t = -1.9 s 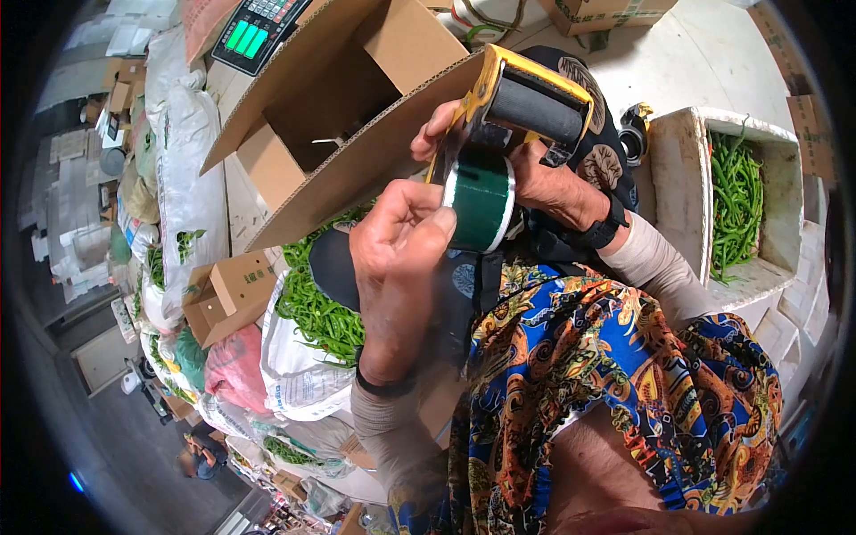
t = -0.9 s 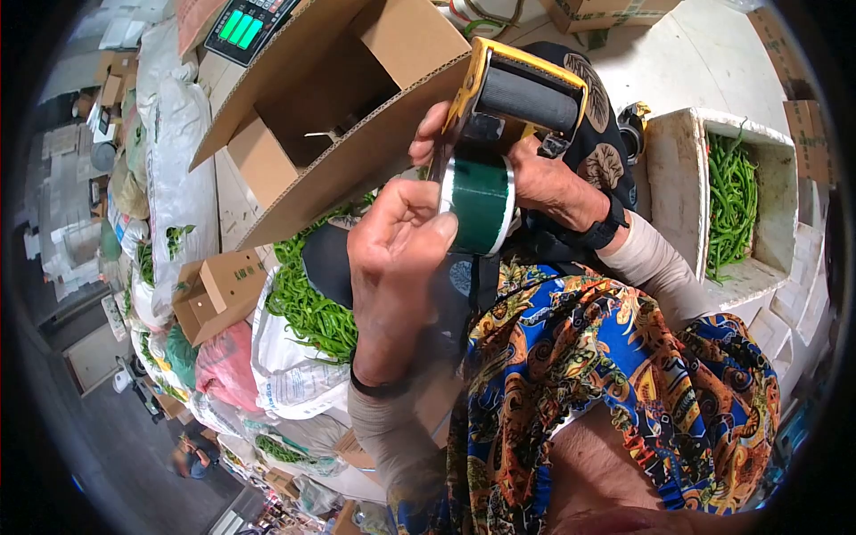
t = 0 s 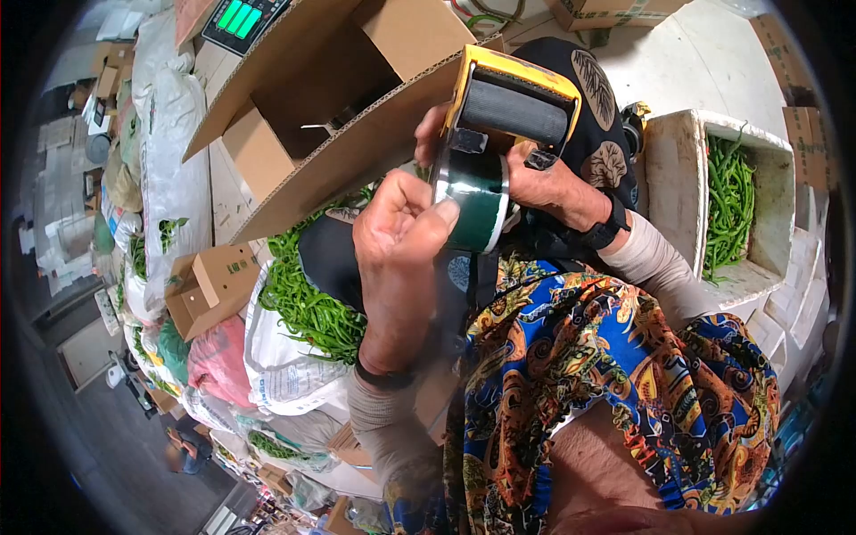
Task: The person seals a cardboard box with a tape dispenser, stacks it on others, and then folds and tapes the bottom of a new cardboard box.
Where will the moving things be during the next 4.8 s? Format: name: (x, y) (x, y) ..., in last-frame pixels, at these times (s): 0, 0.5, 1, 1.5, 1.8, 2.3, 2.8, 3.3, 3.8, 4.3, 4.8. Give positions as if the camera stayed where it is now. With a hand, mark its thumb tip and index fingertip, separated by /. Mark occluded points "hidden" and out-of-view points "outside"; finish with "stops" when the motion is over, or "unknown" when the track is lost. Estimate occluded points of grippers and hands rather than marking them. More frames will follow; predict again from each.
yellow tape dispenser with green tape roll: (500, 136) (477, 136) (439, 163) (437, 166) (437, 163) (466, 132) (469, 128) (507, 196) (511, 217) (500, 217) (513, 155)
left hand: (445, 203)/(432, 215) (402, 209)/(396, 190) (424, 261)/(441, 232) (411, 243)/(421, 230) (403, 236)/(408, 224) (452, 240)/(392, 185) (437, 240)/(393, 190) (404, 234)/(382, 200) (403, 221)/(393, 217) (407, 234)/(394, 229) (384, 221)/(378, 220)
right hand: (458, 175)/(437, 130) (456, 192)/(422, 140) (480, 214)/(424, 162) (473, 211)/(445, 183) (467, 206)/(436, 170) (461, 187)/(446, 121) (483, 194)/(461, 107) (474, 222)/(465, 144) (459, 215)/(462, 162) (478, 239)/(466, 165) (497, 215)/(473, 202)

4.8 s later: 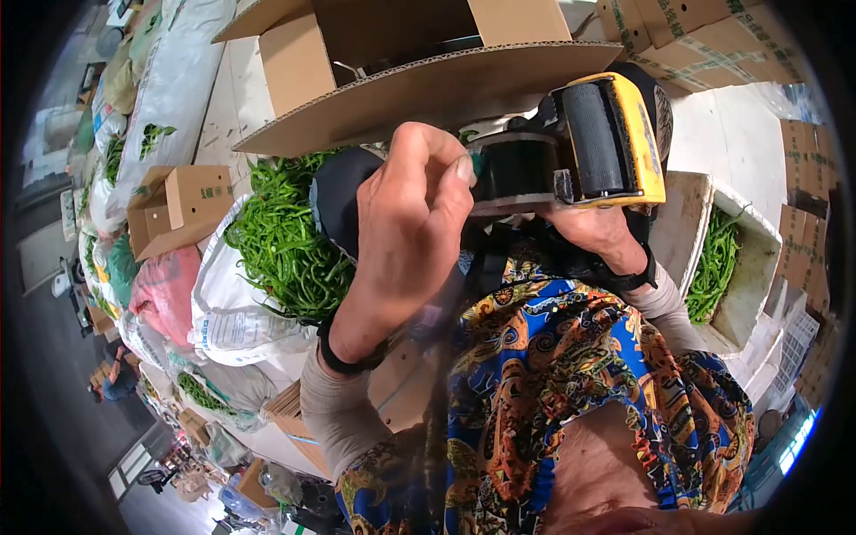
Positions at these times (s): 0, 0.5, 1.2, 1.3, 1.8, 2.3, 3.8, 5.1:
yellow tape dispenser with green tape roll: (575, 154) (557, 145) (585, 140) (580, 139) (543, 144) (553, 155) (576, 112) outside
brown cardboard box: (408, 56) (408, 56) (408, 56) (408, 56) (408, 56) (408, 56) (408, 56) (376, 47)
left hand: (462, 165)/(451, 163) (441, 143)/(445, 152) (480, 152)/(475, 148) (478, 159)/(479, 151) (450, 152)/(451, 148) (431, 119)/(432, 121) (220, 96)/(249, 80) (353, 58)/(325, 32)
right hand: (538, 205)/(524, 184) (525, 203)/(527, 149) (538, 200)/(527, 178) (535, 206)/(522, 172) (524, 197)/(530, 125) (528, 218)/(549, 142) (596, 181)/(551, 116) outside

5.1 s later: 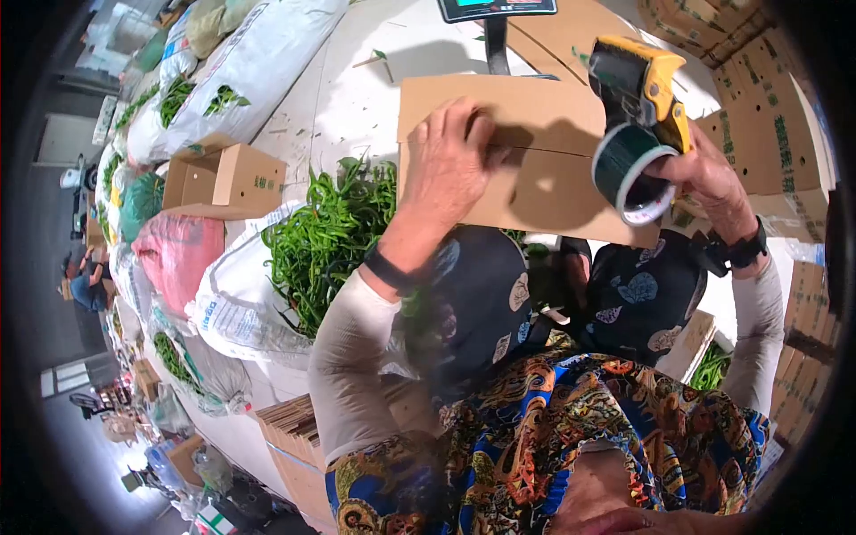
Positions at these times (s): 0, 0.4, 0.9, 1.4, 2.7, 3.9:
yellow tape dispenser with green tape roll: (639, 123) (604, 111) (585, 115) (577, 115) (491, 142) (594, 95)
brown cardboard box: (524, 154) (512, 155) (504, 156) (510, 155) (522, 171) (522, 171)
left hand: (501, 153)/(489, 118) (437, 149)/(388, 106) (445, 161)/(397, 108) (431, 131)/(413, 102) (411, 115)/(419, 120) (399, 101)/(414, 114)
right hand: (656, 170)/(628, 124) (625, 147)/(602, 111) (609, 148)/(585, 112) (599, 154)/(576, 114) (534, 162)/(512, 107) (604, 155)/(613, 75)

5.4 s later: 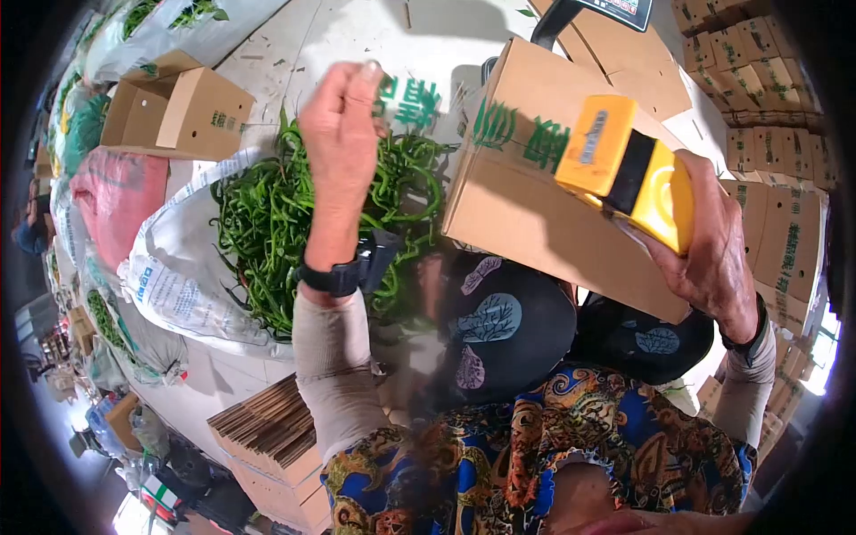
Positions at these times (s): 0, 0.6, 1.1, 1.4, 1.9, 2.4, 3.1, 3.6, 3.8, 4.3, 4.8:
yellow tape dispenser with green tape roll: (626, 171) (618, 175) (625, 171) (623, 178) (629, 177) (635, 178) (613, 170) (712, 249) (723, 275) (714, 269) (701, 260)
brown cardboard box: (562, 187) (562, 187) (562, 187) (562, 187) (558, 177) (539, 169) (572, 183) (600, 197) (610, 203) (600, 200) (603, 203)
left hand: (374, 65)/(383, 86) (382, 83)/(389, 99) (400, 85)/(405, 103) (403, 89)/(406, 105) (473, 117)/(466, 123) (450, 114)/(446, 107) (562, 68)/(530, 35) (559, 93)/(557, 38) (570, 96)/(578, 50) (564, 87)/(562, 45) (583, 90)/(575, 46)
right hand: (648, 229)/(671, 159) (649, 229)/(666, 160) (650, 233)/(666, 154) (655, 234)/(667, 158) (652, 236)/(666, 157) (642, 226)/(668, 158) (641, 236)/(666, 155) (717, 286)/(748, 238) (718, 306)/(750, 267) (707, 301)/(733, 263) (687, 284)/(713, 250)

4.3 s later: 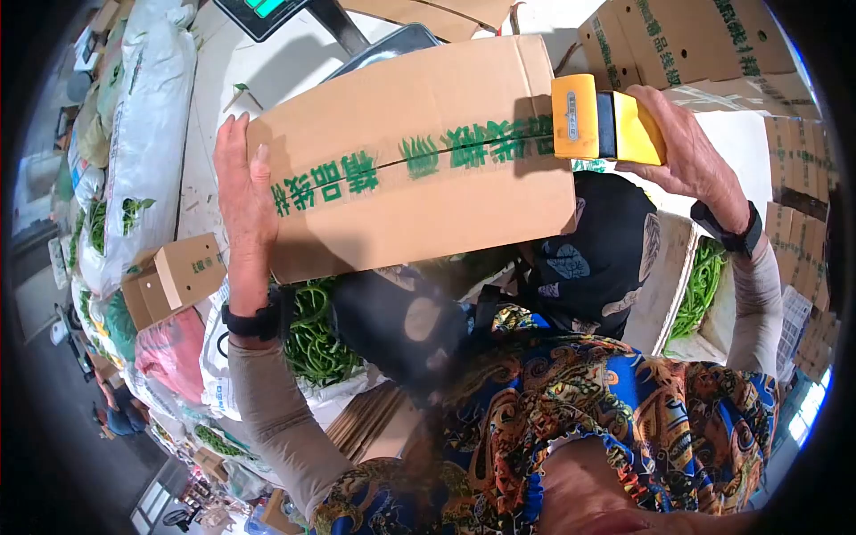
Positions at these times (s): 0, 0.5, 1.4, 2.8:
yellow tape dispenser with green tape roll: (602, 123) (590, 120) (608, 147) (631, 137)
brown cardboard box: (408, 160) (413, 160) (404, 155) (427, 148)
left hand: (258, 150)/(242, 118) (261, 143)/(244, 113) (468, 107)/(425, 40) (470, 108)/(435, 34)
right hand: (621, 168)/(626, 95) (590, 161)/(600, 95) (637, 176)/(650, 112) (648, 155)/(654, 122)

